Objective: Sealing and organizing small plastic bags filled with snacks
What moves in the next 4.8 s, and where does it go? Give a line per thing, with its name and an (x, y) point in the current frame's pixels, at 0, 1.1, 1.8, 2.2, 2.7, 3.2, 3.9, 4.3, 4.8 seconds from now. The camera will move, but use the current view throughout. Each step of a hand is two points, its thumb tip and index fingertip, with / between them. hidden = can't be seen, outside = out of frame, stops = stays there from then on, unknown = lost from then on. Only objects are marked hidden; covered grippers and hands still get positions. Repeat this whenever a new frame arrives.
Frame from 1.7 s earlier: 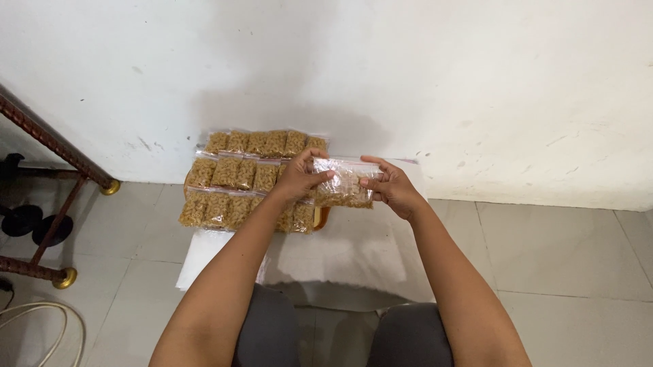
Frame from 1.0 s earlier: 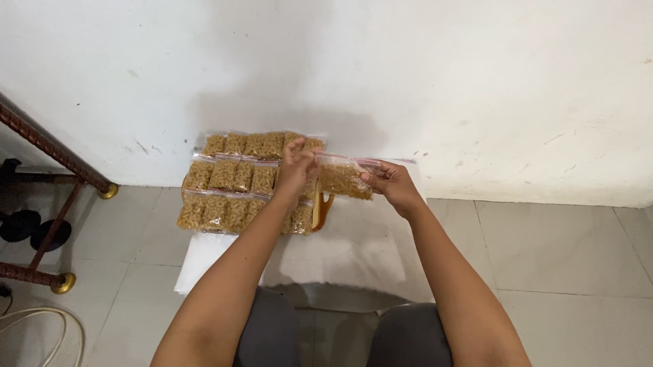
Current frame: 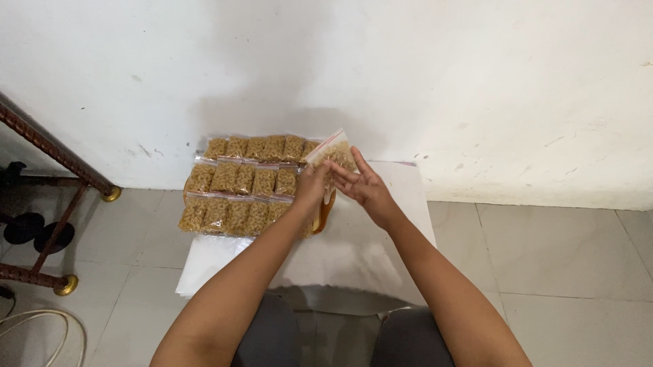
zip bag filled with snack packets: (332, 156) (339, 172) (340, 178) (338, 177) (344, 181) stops
left hand: (328, 164)/(332, 169) (335, 192)/(332, 175) (334, 191)/(333, 177) (331, 181)/(330, 172) (332, 172)/(328, 188) (335, 188)/(333, 176) (332, 184)/(333, 180) (326, 179)/(328, 180) (326, 173)/(326, 178)
right hand: (348, 190)/(354, 144) (347, 189)/(351, 175) (352, 199)/(354, 188) (352, 198)/(356, 187) (354, 186)/(357, 179) stops

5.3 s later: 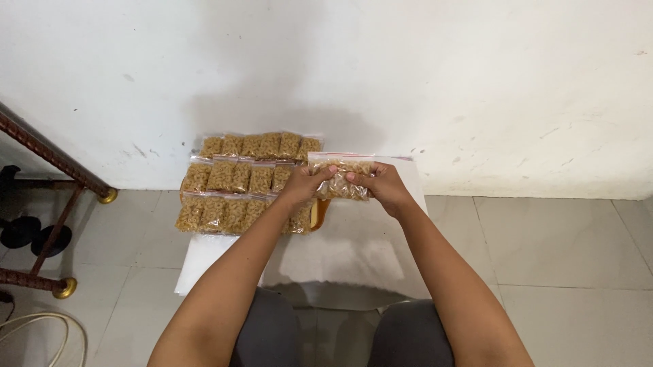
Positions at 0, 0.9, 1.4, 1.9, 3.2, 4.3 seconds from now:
left hand: (331, 171)/(327, 177) (319, 159)/(321, 178) (333, 188)/(333, 179) (331, 183)/(330, 177) (325, 165)/(324, 175) (328, 170)/(328, 175)

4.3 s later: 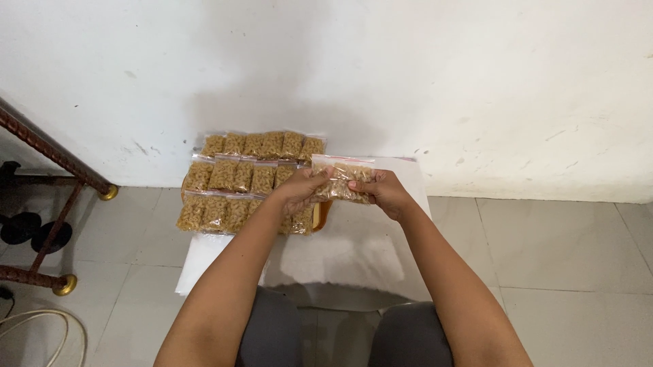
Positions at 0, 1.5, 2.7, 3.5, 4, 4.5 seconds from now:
zip bag filled with snack packets: (343, 179) (344, 180) (344, 179) (362, 165) (358, 164) (356, 161)
left hand: (330, 169)/(330, 174) (319, 158)/(324, 167) (334, 169)/(331, 176) (346, 176)/(343, 169) (344, 175)/(333, 161) (359, 188)/(358, 168)
right hand: (350, 186)/(355, 182) (350, 188)/(353, 181) (354, 176)/(355, 176) (374, 173)/(380, 168) (369, 181)/(372, 173) (365, 176)/(363, 162)

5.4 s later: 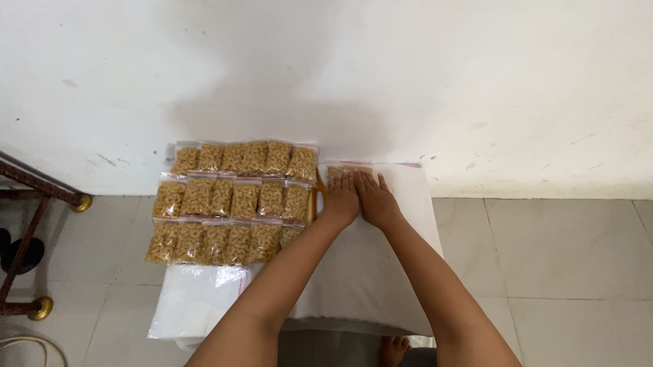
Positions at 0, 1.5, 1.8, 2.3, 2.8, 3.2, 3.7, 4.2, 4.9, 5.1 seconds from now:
zip bag filled with snack packets: (349, 176) (328, 194) stops
clear empty zip bag: hidden (204, 268) (218, 255) (223, 251) (289, 191) (317, 179) (301, 176) (300, 174) (303, 172) (304, 181)
left hand: (351, 203)/(351, 177) (146, 227)/(156, 212) (153, 233)/(163, 216) (192, 225)/(188, 250) (275, 184)/(277, 168) (299, 165)/(298, 160) (284, 170)/(280, 163) (267, 170)/(267, 165) (275, 172)/(271, 164) (280, 177)/(274, 167)
right hand: (369, 205)/(355, 176) (233, 273)/(219, 263) (229, 267)/(231, 263) (232, 248)/(234, 246) (325, 195)/(315, 192) (356, 189)/(349, 170) (322, 176)/(329, 163) (321, 179)/(327, 159) (330, 175)/(333, 165) (337, 172)/(338, 170)

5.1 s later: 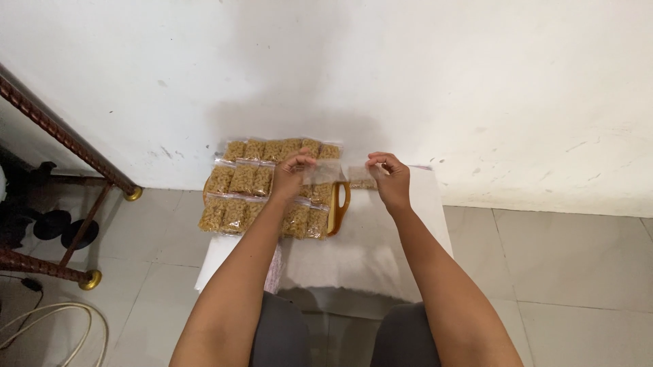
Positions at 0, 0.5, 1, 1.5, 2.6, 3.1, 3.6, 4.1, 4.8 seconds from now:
clear empty zip bag: (337, 172) (341, 172) (337, 168) (311, 164) (300, 162) (331, 166) (347, 171) (347, 169) (347, 180)
small snack packet: (322, 192) (322, 192) (322, 192) (322, 192) (356, 171) (387, 168) (397, 165) (397, 168) (365, 173)
left hand: (315, 169)/(311, 160) (316, 175)/(324, 177) (315, 164)/(311, 157) (281, 154)/(279, 152) (271, 155)/(269, 154) (304, 160)/(303, 159) (321, 162)/(319, 162) (321, 163)/(320, 162) (331, 169)/(329, 168)
right hand: (366, 166)/(366, 164) (370, 166)/(368, 167) (353, 164)/(354, 166) (349, 172)/(350, 169) (349, 167)/(352, 170) (391, 156)/(388, 157) (407, 152)/(404, 152) (420, 151)/(408, 150) (384, 170)/(382, 164)

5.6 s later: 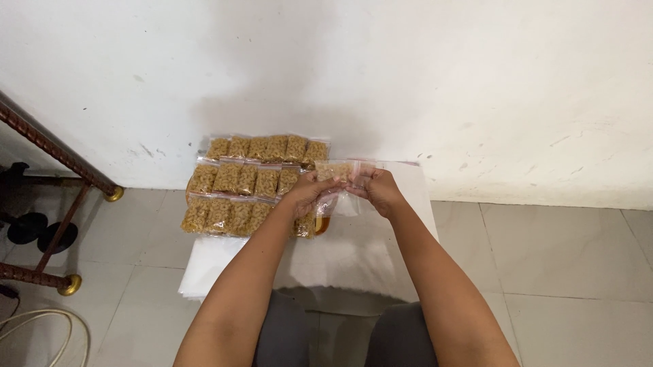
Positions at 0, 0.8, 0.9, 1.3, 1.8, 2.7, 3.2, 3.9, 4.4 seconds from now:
clear empty zip bag: (338, 187) (337, 185) (337, 185) (335, 187) (332, 186) (318, 189) (290, 163) (288, 163) (294, 164)
small snack packet: (336, 172) (335, 170) (335, 171) (330, 173) (324, 175) (303, 177) (267, 157) (266, 158) (274, 156)
small snack packet: hidden hidden hidden hidden hidden hidden (308, 192) (313, 191) (339, 180)
left hand: (339, 178)/(331, 176) (335, 174)/(335, 175) (334, 175)/(333, 174) (328, 170)/(328, 171) (331, 172)/(328, 174) (318, 179)/(312, 177) (265, 158)/(257, 163) (246, 149)/(258, 154) (252, 149)/(264, 153)
right hand: (353, 178)/(352, 174) (354, 179)/(352, 168) (356, 180)/(353, 169) (353, 182)/(352, 173) (348, 185)/(347, 173) (338, 180)/(341, 168) (341, 176)/(340, 168) (321, 212)/(322, 205) (357, 162)/(347, 170)

